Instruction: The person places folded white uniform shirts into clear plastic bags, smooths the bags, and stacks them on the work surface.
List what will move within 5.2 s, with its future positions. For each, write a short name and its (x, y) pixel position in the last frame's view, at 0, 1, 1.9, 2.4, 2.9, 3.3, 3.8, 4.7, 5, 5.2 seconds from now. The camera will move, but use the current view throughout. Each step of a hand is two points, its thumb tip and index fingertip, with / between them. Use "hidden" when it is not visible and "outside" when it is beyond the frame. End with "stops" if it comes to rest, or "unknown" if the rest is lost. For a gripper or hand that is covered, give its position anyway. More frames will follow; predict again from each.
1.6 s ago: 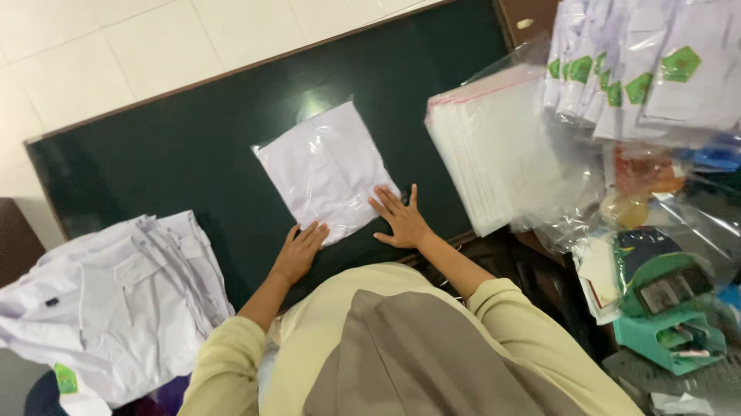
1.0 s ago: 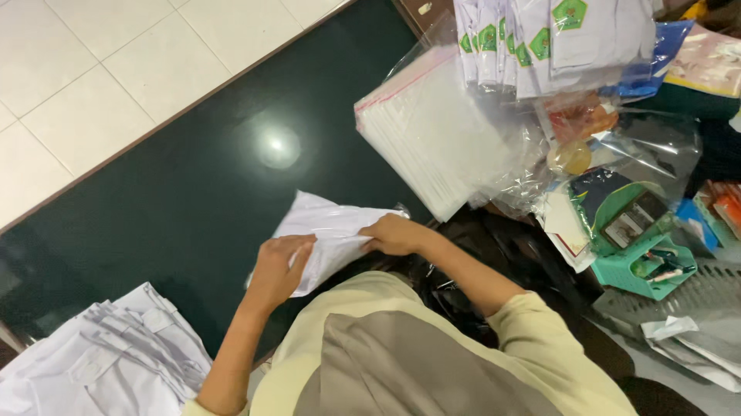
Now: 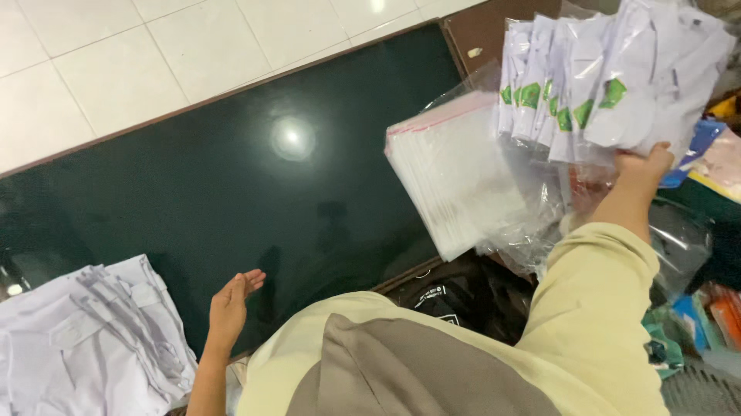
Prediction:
white shirt packed in clear plastic: (658, 79) hidden hidden hidden (600, 125) stops
folded white uniform shirt: (64, 352) (64, 352) (76, 379) (254, 269) (286, 238) (281, 239) (290, 237) (323, 231) (315, 238) (315, 238)
clear plastic bag: hidden hidden hidden hidden hidden hidden (458, 171) (426, 183) (329, 224) (303, 224)
left hand: (241, 282)/(261, 280) (194, 336)/(136, 328) (176, 411)/(153, 378) (275, 325)/(276, 307) (257, 257)/(243, 267) (237, 264)/(236, 272) (259, 280)/(240, 269) (294, 265)/(278, 270) (281, 253)/(265, 233) (256, 262)/(255, 258)
right hand: (677, 130)/(665, 116) (567, 119)/(571, 111) (204, 293)/(198, 310) (279, 266)/(281, 241) (322, 222)/(334, 217) (324, 221)/(333, 220) (456, 186)/(479, 174) (387, 206)/(389, 205) (303, 274)/(311, 272) (301, 271)/(307, 268)

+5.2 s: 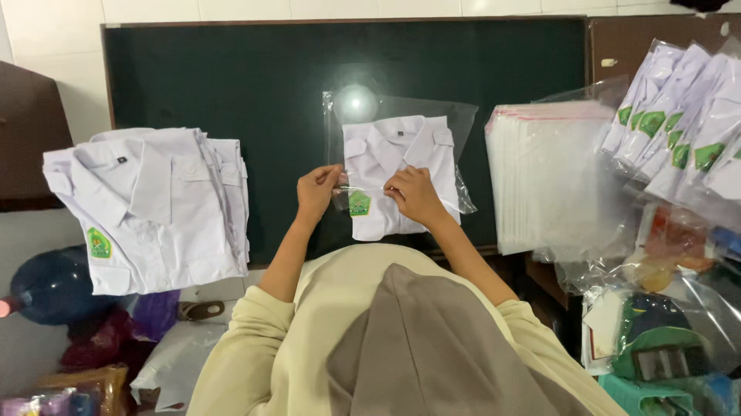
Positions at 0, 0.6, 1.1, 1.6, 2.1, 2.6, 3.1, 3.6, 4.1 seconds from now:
folded white uniform shirt: (401, 176) (395, 177) (399, 175) (445, 186) (444, 195) (446, 192) (437, 194) (480, 215) (472, 207)
clear plastic bag: (397, 156) (314, 148) (321, 140) (328, 156) stops
left hand: (344, 174)/(342, 171) (292, 206)/(290, 200) (306, 206)/(295, 202) (296, 232)/(277, 212) (419, 194)/(384, 190) (435, 190)/(406, 182) (438, 206)/(427, 184) (301, 242)/(319, 192) (309, 218)/(314, 210)
right hand: (383, 197)/(389, 197) (380, 196)/(388, 166) (417, 179)/(454, 166) (474, 179)/(496, 181) (458, 193)/(483, 184) (462, 193)/(482, 189) (416, 214)/(460, 189) (485, 212)/(476, 212) (478, 208)/(468, 206)

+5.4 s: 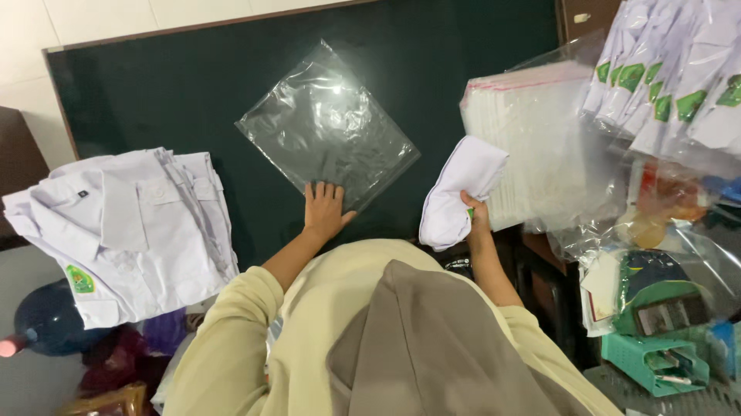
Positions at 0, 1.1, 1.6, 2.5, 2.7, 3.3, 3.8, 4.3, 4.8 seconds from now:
folded white uniform shirt: (460, 193) (418, 206) (402, 208) (398, 166) (411, 166) (432, 167) (451, 169) (456, 161) (382, 176)
clear plastic bag: (328, 129) (330, 147) (319, 161) (406, 111) (422, 100) (434, 138) (452, 157) (458, 157) (375, 164)
left hand: (354, 220)/(339, 198) (366, 180)/(376, 169) (359, 183)/(367, 171) (422, 235)/(444, 218) (417, 203)/(418, 170) (446, 230)/(401, 183) (421, 201)/(401, 154) (405, 203)/(410, 213) (336, 187)/(357, 197)
right hand: (458, 196)/(458, 190) (423, 227)/(422, 200) (406, 227)/(399, 207) (408, 185)/(413, 165) (429, 175)/(435, 154) (436, 147)/(403, 168) (433, 161)/(410, 164) (452, 169)/(433, 170) (372, 180)/(377, 155)

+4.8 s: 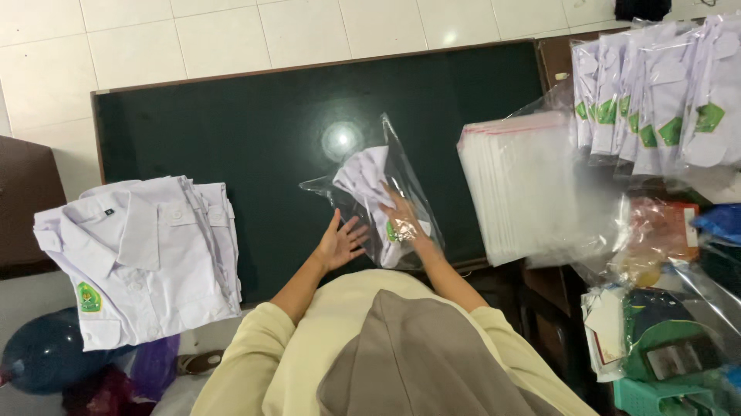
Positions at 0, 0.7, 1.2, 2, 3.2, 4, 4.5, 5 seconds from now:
folded white uniform shirt: (382, 202) (369, 200) (379, 197) (376, 192) (373, 174) (380, 163) stops
clear plastic bag: (376, 194) (369, 197) (379, 194) (373, 186) (373, 172) (380, 163) stops
left hand: (339, 213)/(358, 225) (367, 229)/(358, 229) (364, 234)/(357, 231) (372, 240)/(350, 227) (356, 232)/(351, 223) (339, 217)/(331, 204) (337, 213)/(336, 206) (349, 215)/(327, 206)
right hand: (373, 205)/(378, 183) (389, 185)/(408, 168) (404, 217)/(421, 190) (353, 224)/(342, 206) (380, 223)/(368, 203) (388, 223)/(362, 206) (386, 219)/(365, 195) (386, 225)/(362, 199)

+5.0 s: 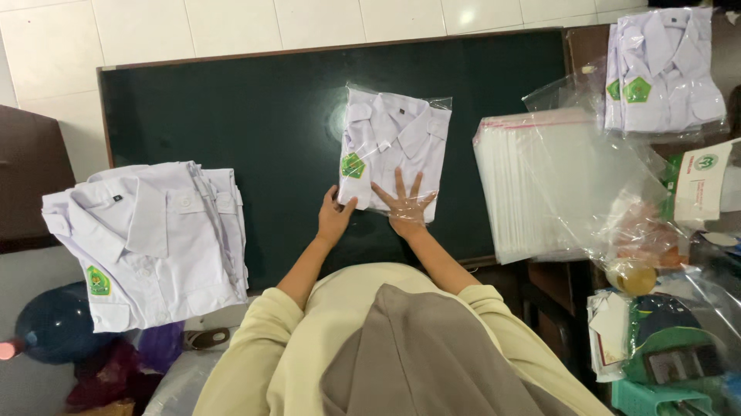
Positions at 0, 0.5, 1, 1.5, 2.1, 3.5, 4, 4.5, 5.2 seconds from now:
folded white uniform shirt: (394, 154) (387, 155) (375, 132) (366, 147) (365, 147) (356, 184) (352, 187) (365, 114) (346, 148)
clear plastic bag: (394, 154) (387, 155) (375, 132) (365, 148) (365, 151) (356, 188) (352, 192) (365, 121) (346, 151)
left hand: (359, 205)/(337, 194) (364, 199)/(352, 198) (435, 213)/(440, 186) (366, 218)/(330, 203) (356, 217)/(342, 213) (347, 260)/(323, 236) (342, 247)/(319, 224) (306, 160)/(295, 131) (339, 217)/(344, 196)
right hand: (396, 216)/(373, 189) (378, 224)/(382, 189) (382, 202)/(386, 206) (396, 201)/(397, 198) (418, 193)/(418, 194) (422, 233)/(434, 211) (392, 237)/(419, 203) (418, 123)/(439, 103) (362, 238)/(348, 219)

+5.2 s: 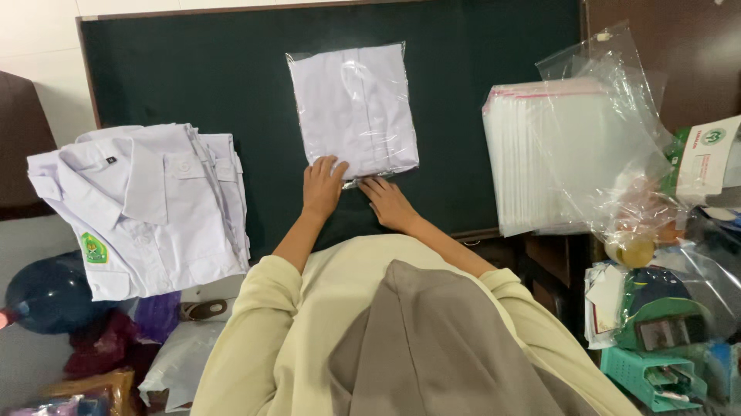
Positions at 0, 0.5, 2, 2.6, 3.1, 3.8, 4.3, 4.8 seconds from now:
folded white uniform shirt: (353, 112) (350, 110) (353, 119) (355, 120) (352, 127) (356, 126) (394, 146) (605, 99)
clear plastic bag: (353, 116) (350, 114) (353, 123) (355, 121) (352, 127) (356, 126) (394, 146) (605, 99)
left hand: (345, 186)/(351, 164) (340, 182)/(342, 166) (333, 221)/(328, 205) (327, 196)/(324, 198) (326, 197)/(317, 202) (333, 195)/(324, 195) (414, 192)/(406, 197) (407, 207)/(415, 149)
right hand: (368, 208)/(354, 188) (367, 204)/(364, 186) (408, 186)/(412, 188) (405, 208)/(400, 187) (407, 176)/(411, 176) (417, 182)/(415, 164) (438, 188)/(425, 171) (654, 94)/(649, 91)

